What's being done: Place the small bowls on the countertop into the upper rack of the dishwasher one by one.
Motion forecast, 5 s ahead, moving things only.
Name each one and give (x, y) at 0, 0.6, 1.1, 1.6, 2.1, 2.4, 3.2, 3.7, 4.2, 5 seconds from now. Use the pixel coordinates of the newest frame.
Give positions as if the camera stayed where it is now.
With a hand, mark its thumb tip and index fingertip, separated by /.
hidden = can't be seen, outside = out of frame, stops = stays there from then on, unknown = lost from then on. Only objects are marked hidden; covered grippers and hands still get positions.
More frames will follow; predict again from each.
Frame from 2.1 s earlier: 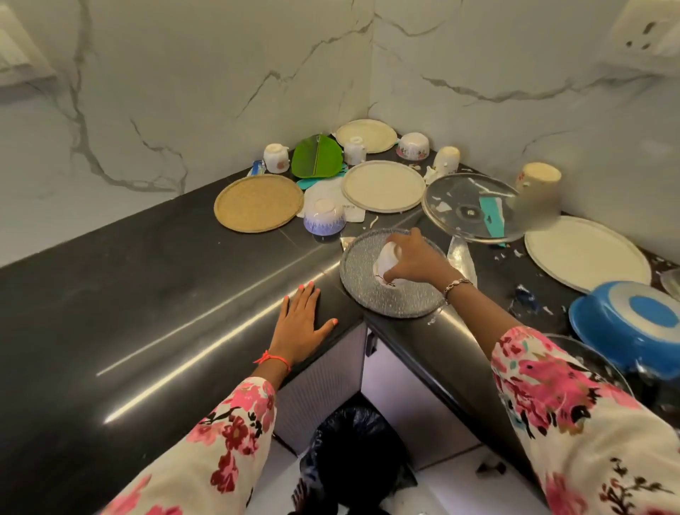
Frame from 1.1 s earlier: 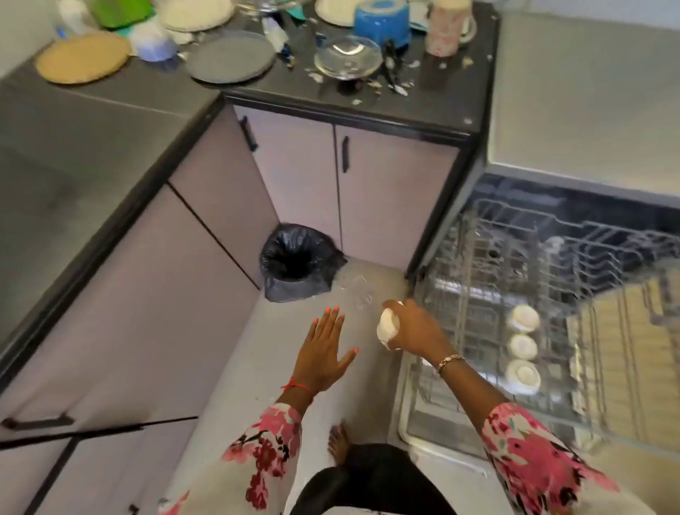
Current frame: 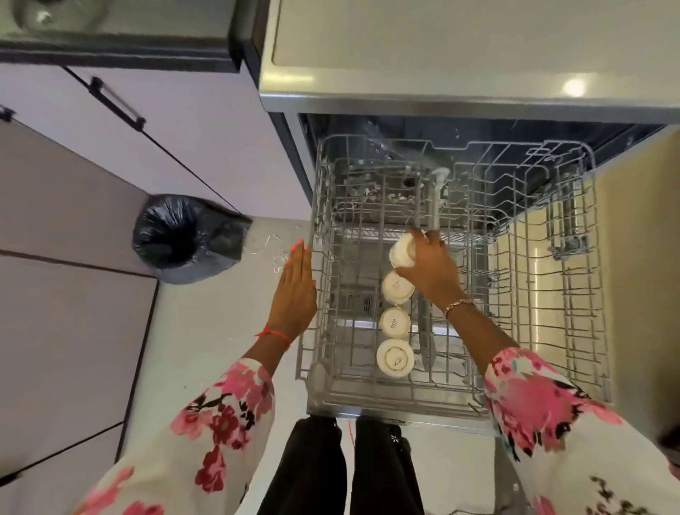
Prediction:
left hand: (303, 281)/(301, 245) (298, 290)/(304, 250) (301, 288)/(305, 251) (311, 282)/(301, 247) (147, 307)/(128, 266) outside outside outside outside outside
right hand: (397, 270)/(412, 228) (387, 265)/(399, 229) (386, 265)/(400, 231) (384, 264)/(403, 232) (239, 277)/(246, 243) (105, 240)/(103, 195) outside outside outside outside

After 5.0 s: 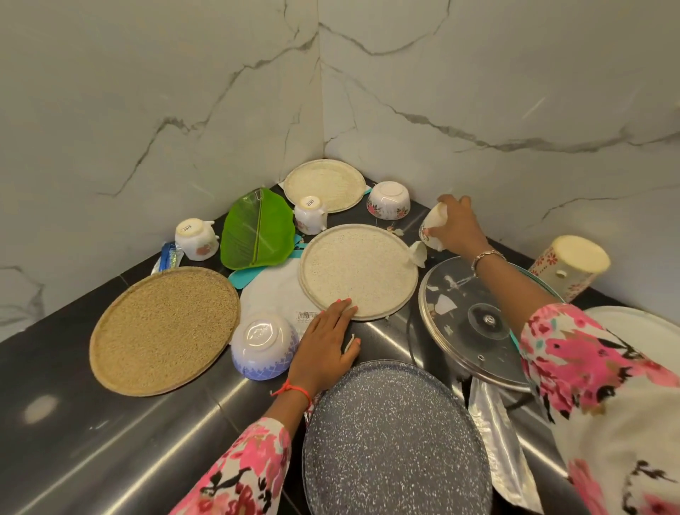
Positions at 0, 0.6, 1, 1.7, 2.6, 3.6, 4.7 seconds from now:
small cream cup: (435, 226) (445, 402) outside hidden hidden hidden outside
left hand: (357, 336)/(356, 302) (356, 458)/(342, 404) outside unknown
right hand: (427, 230)/(438, 200) (433, 447)/(436, 362) outside unknown

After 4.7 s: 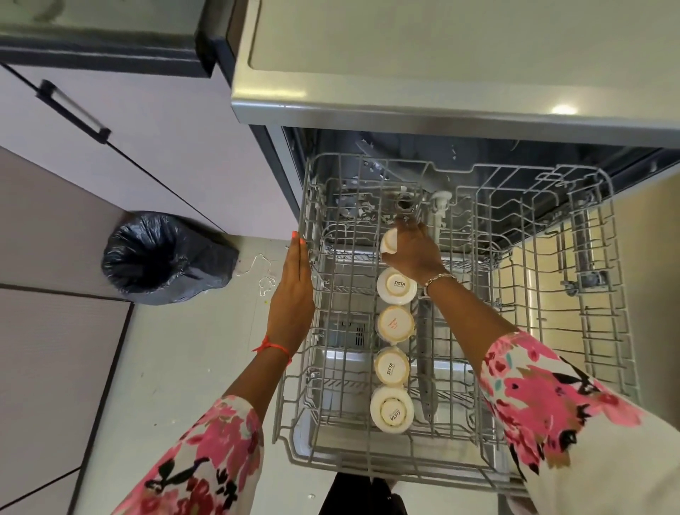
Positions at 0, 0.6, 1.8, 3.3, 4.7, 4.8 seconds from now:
left hand: (295, 289)/(303, 240) (257, 390)/(230, 336) outside outside outside outside
right hand: (383, 253)/(396, 219) (342, 342)/(355, 319) outside outside outside outside

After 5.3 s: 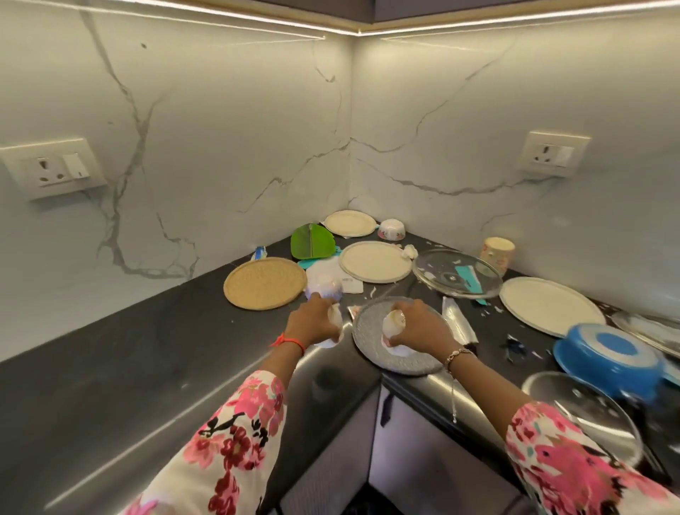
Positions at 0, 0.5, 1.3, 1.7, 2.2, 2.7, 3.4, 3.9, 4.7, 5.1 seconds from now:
small white teacup: (394, 325) outside hidden hidden hidden outside outside outside outside outside
white floral teacup with handle: (331, 322) outside hidden hidden hidden outside outside outside outside outside
left hand: (338, 337)/(335, 302) outside unknown
right hand: (385, 342)/(391, 308) outside unknown

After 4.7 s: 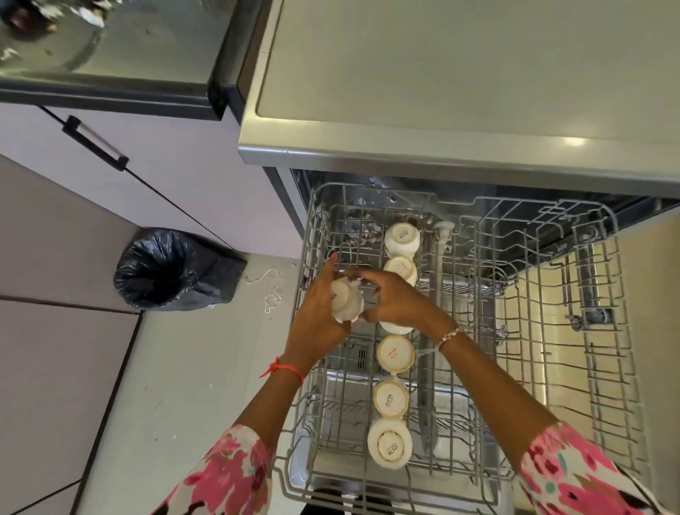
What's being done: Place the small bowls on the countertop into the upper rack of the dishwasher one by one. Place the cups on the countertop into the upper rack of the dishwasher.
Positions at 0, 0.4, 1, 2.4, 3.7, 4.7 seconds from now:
white floral teacup with handle: (346, 299) (348, 288) (338, 272) stops
left hand: (358, 318)/(334, 254) (324, 309)/(301, 263) (300, 323)/(297, 279) outside outside outside
right hand: (355, 320)/(343, 274) (348, 310)/(351, 265) (339, 291)/(347, 253) outside/(18, 265) outside outside

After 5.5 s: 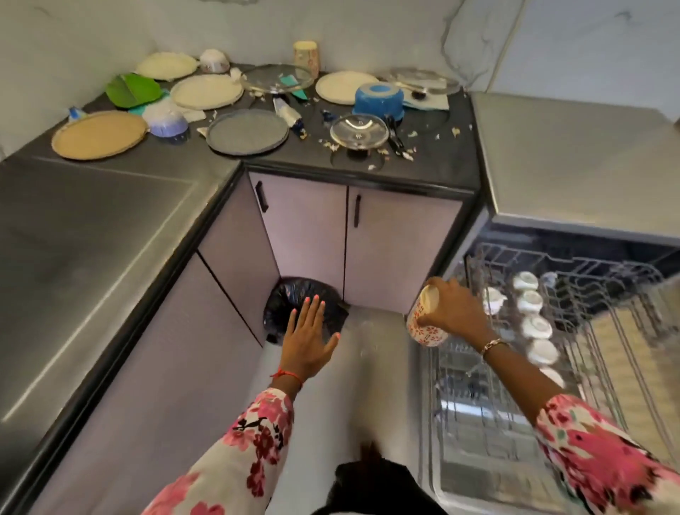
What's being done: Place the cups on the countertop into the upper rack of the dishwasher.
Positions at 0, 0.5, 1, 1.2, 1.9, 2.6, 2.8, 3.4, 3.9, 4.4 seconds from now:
pink floral mug: (427, 317) (493, 422) (587, 413) (580, 402) (519, 401) (528, 404) (528, 404) hidden hidden hidden
left hand: (337, 331)/(320, 298) (418, 413)/(409, 371) (517, 418)/(495, 380) (525, 409)/(498, 373) (508, 410)/(496, 371) (471, 381)/(449, 348) (426, 347)/(407, 315) (301, 232)/(285, 207) (260, 126)/(242, 109) (257, 105)/(246, 90)
right hand: (415, 324)/(427, 286) (477, 442)/(475, 391) (583, 439)/(559, 387) (585, 414)/(548, 383) (535, 415)/(498, 388) (508, 360)/(496, 337) (467, 327)/(460, 313) (350, 213)/(356, 189) (301, 92)/(309, 76) (307, 59)/(315, 49)

